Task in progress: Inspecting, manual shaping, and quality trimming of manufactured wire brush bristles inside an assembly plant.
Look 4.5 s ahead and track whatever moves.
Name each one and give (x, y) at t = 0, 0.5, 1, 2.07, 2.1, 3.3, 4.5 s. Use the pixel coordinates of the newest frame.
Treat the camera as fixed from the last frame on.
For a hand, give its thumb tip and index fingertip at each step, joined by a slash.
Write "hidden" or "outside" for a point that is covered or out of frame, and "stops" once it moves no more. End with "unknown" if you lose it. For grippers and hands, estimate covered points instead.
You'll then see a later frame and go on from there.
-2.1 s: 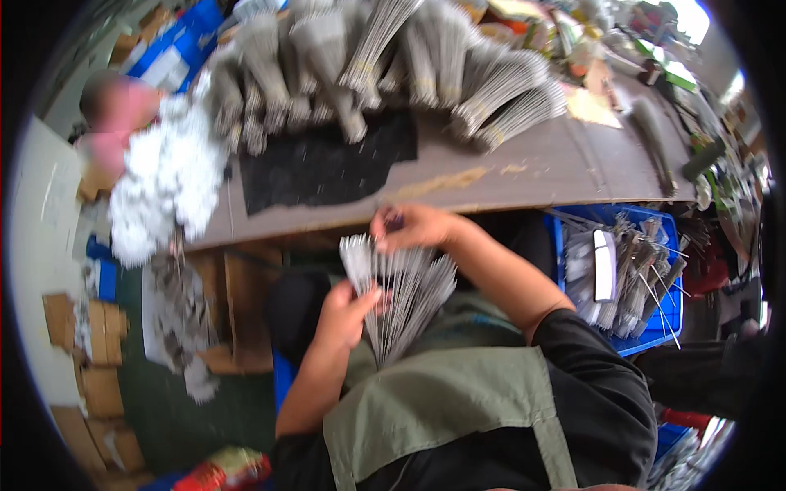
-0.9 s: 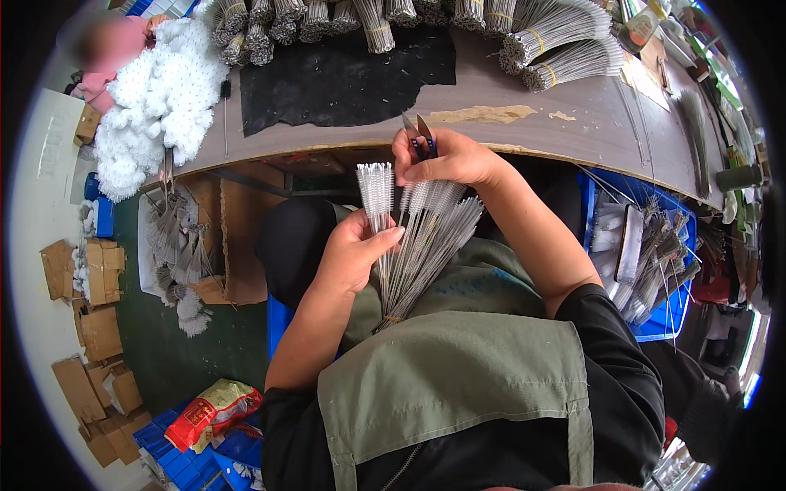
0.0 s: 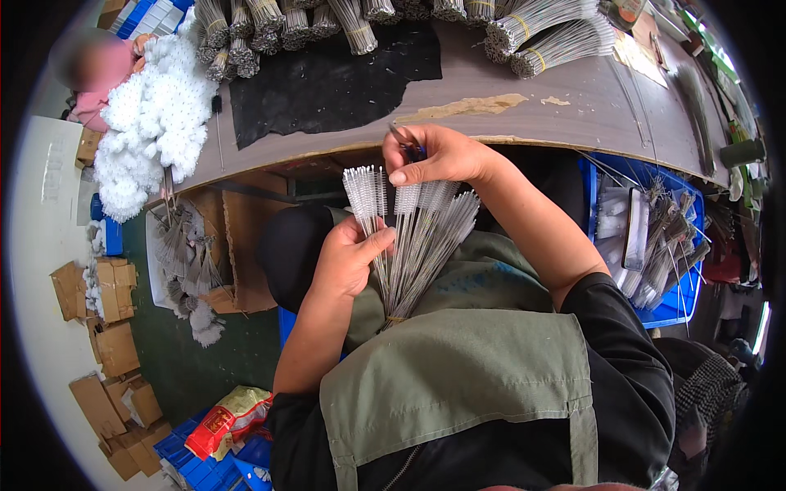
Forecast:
bundle of thin wire brushes: (407, 238) (407, 238) (407, 238) (398, 225) (398, 225) (414, 229) (405, 233)
blue-handled thread snips: (408, 145) (405, 144) (408, 152) (406, 223) (405, 222) (384, 134) (401, 146)
right hand: (392, 184)/(397, 167) (388, 184)/(385, 174) (394, 189)/(389, 181) (415, 221)/(407, 257) (414, 220)/(406, 256) (369, 169)/(377, 155) (392, 187)/(385, 167)

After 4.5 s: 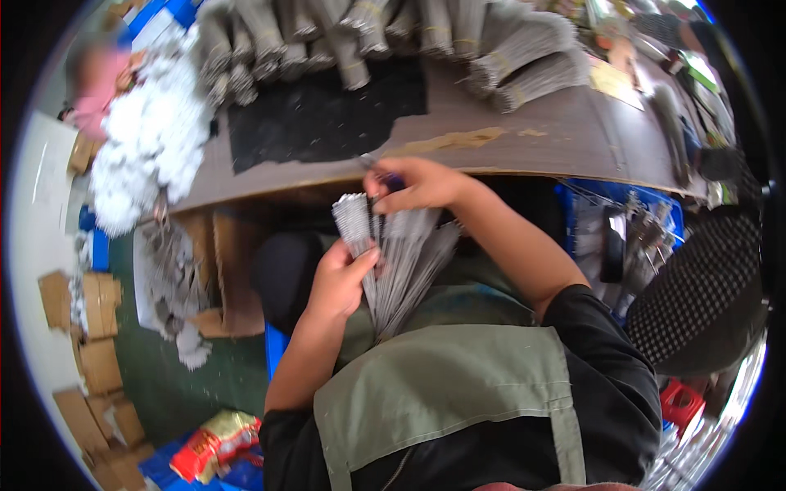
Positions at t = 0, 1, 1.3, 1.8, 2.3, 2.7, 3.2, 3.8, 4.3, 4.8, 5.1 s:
blue-handled thread snips: (387, 177) (387, 174) (383, 168) (428, 221) (396, 249) (397, 241) (397, 239) (397, 238) (397, 237) (384, 159) (373, 171)
right hand: (379, 215)/(372, 197) (385, 207)/(374, 196) (378, 187)/(371, 192) (423, 245)/(425, 229) (405, 263)/(413, 271) (404, 249)/(408, 259) (403, 248)/(405, 260) unknown

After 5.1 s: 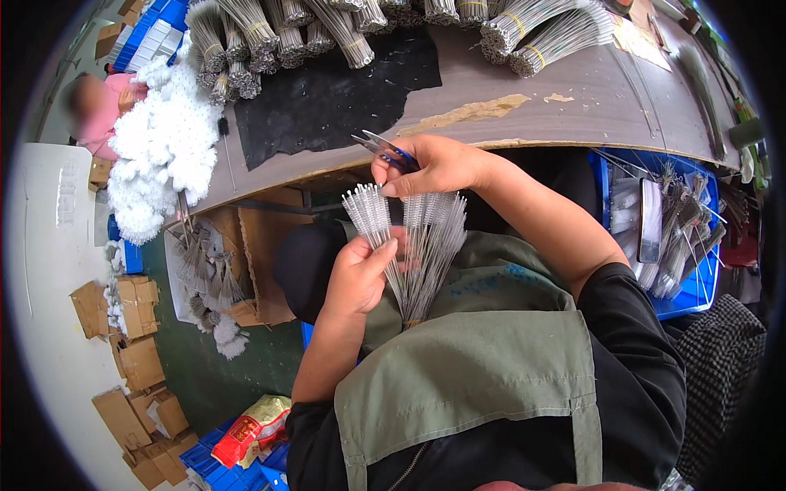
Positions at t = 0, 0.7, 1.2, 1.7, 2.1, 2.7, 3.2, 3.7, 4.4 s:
blue-handled thread snips: (389, 153) (397, 131) (421, 228) (421, 228) (393, 145) (395, 142) (384, 156) (391, 154) (394, 147)
right hand: (389, 199)/(384, 185) (410, 156)/(406, 154) (432, 239)/(442, 251) (431, 233)/(444, 252) (387, 187)/(396, 166) (391, 195)/(385, 176) (383, 202)/(377, 185) (390, 203)/(387, 187) (386, 202)/(393, 184)

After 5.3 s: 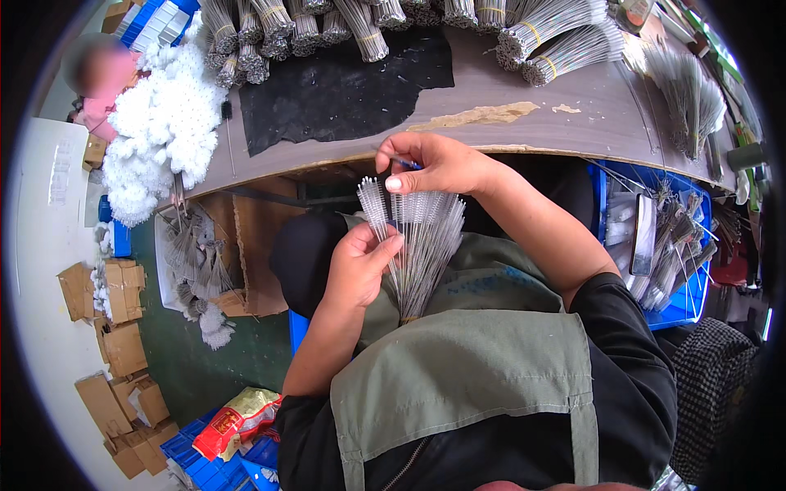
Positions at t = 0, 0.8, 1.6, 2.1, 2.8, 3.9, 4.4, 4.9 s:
blue-handled thread snips: (404, 162) (422, 107) (408, 226) (408, 224) (439, 132) (393, 148) (390, 156) (389, 155)
right hand: (388, 193)/(382, 174) (439, 122)/(409, 131) (418, 219)/(415, 262) (418, 220)/(414, 260) (421, 165)/(417, 156) (390, 197)/(390, 180) (395, 201)/(380, 182) (391, 201)/(386, 187)

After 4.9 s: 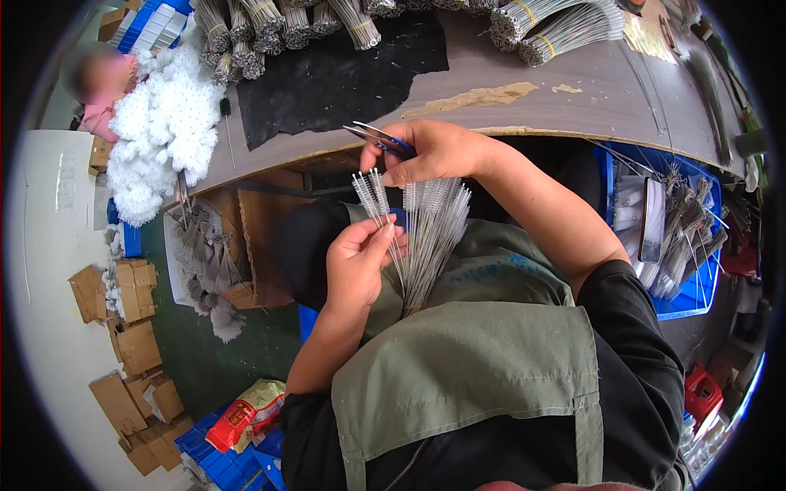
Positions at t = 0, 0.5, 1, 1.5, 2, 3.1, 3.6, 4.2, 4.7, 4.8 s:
bundle of thin wire brushes: (420, 233) (421, 239) (424, 237) (433, 234) (430, 232) (324, 248) (327, 243) (327, 230) (325, 242) (332, 246)
blue-handled thread snips: (383, 141) (394, 143) (389, 137) (391, 137) (456, 183) (433, 138) (371, 174) (411, 163) (441, 206) (442, 212)
left hand: (384, 228)/(389, 219) (384, 230)/(387, 223) (389, 226)/(395, 216) (440, 262)/(408, 224) (436, 287)/(395, 238) (366, 316)/(365, 255) (359, 203)/(359, 179) (363, 221)/(349, 185) (364, 227)/(341, 200) (360, 223)/(345, 204)
right hand: (387, 187)/(382, 174) (394, 186)/(390, 177) (391, 184)/(385, 174) (390, 167)/(392, 162) (447, 198)/(450, 204) (411, 153)/(392, 168) (351, 200)/(327, 191) (381, 233)/(358, 181) (412, 272)/(381, 215) (417, 274)/(386, 216)

